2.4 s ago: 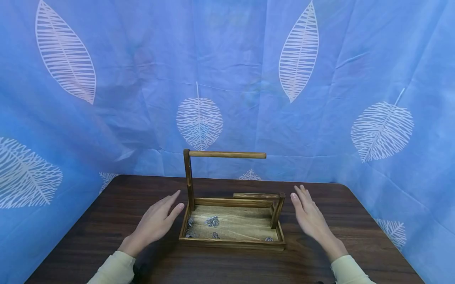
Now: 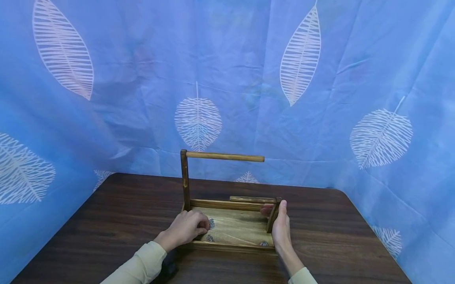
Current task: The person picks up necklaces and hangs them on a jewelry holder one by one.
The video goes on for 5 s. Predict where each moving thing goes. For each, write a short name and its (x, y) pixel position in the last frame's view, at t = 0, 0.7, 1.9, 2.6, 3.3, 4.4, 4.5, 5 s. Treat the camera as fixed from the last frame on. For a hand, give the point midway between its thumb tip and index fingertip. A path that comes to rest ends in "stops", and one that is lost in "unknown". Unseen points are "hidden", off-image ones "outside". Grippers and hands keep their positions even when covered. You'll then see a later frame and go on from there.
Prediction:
silver chain necklace with beads: (211, 224) (211, 224) (210, 223) (211, 208) (206, 189) (205, 184) (205, 185) (213, 186)
left hand: (213, 232) (214, 232) (216, 209) (214, 185) (210, 159) (215, 153) (216, 153) (224, 154)

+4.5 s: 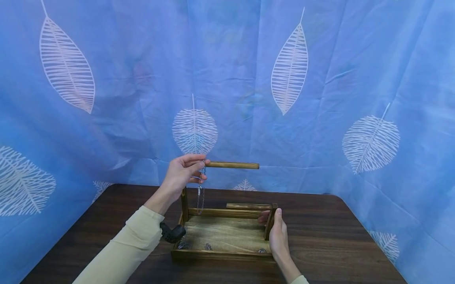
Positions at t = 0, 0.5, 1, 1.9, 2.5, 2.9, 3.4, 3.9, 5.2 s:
silver chain necklace with beads: (200, 190) (208, 191) (222, 191) (246, 192) (254, 195) (260, 189) (260, 184) (252, 182) (206, 183)
left hand: (211, 160) (219, 161) (233, 162) (263, 166) (270, 167) (274, 161) (272, 157) (264, 156) (215, 152)

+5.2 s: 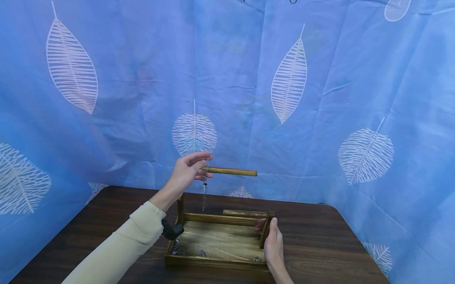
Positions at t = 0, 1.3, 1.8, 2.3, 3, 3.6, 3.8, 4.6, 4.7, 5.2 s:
silver chain necklace with beads: (205, 188) (194, 190) stops
left hand: (214, 157) (195, 162) (194, 175) (192, 182) (191, 199) (193, 229) (192, 234) (187, 236) stops

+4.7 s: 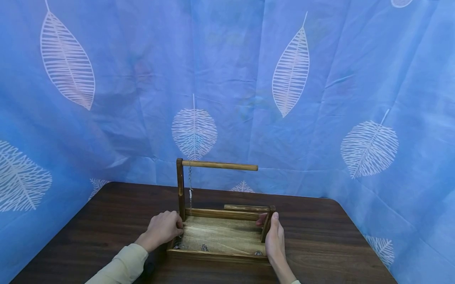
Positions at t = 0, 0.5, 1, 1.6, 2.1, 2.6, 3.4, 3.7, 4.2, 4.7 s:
thin silver pendant necklace: (180, 236) (180, 236) (182, 234) (186, 224) (199, 212) (203, 208) (213, 205) (211, 201) (218, 197) (235, 195)
left hand: (189, 231) (189, 231) (189, 226) (199, 211) (208, 194) (214, 181) (221, 167) (225, 160) (231, 156) (251, 159)

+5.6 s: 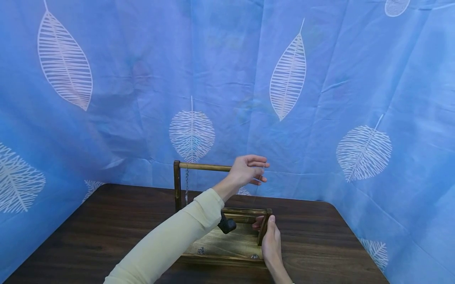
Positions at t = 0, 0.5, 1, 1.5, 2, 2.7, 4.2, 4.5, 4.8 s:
thin silver pendant necklace: (257, 196) (259, 192) (243, 193) (220, 194) (202, 194) (195, 196) stops
left hand: (272, 165) (272, 162) (257, 160) (235, 160) (212, 160) (205, 167) (186, 217) (183, 228) (184, 241)

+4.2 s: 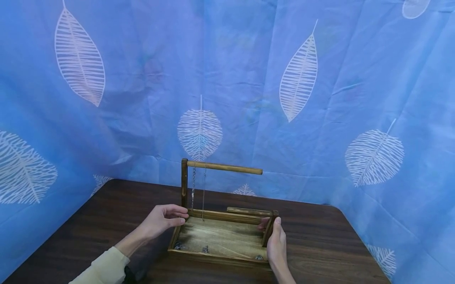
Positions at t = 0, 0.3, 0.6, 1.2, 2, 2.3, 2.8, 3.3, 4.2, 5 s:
thin silver necklace with shiny charm: (178, 246) (178, 246) (178, 246) (178, 246) (182, 246) (181, 246) (182, 246) (182, 241) (185, 219) (192, 193)
left hand: (192, 215) (189, 226) (190, 239) (190, 245) (187, 249) (187, 248) (185, 245) (184, 233) (192, 208) (198, 189)

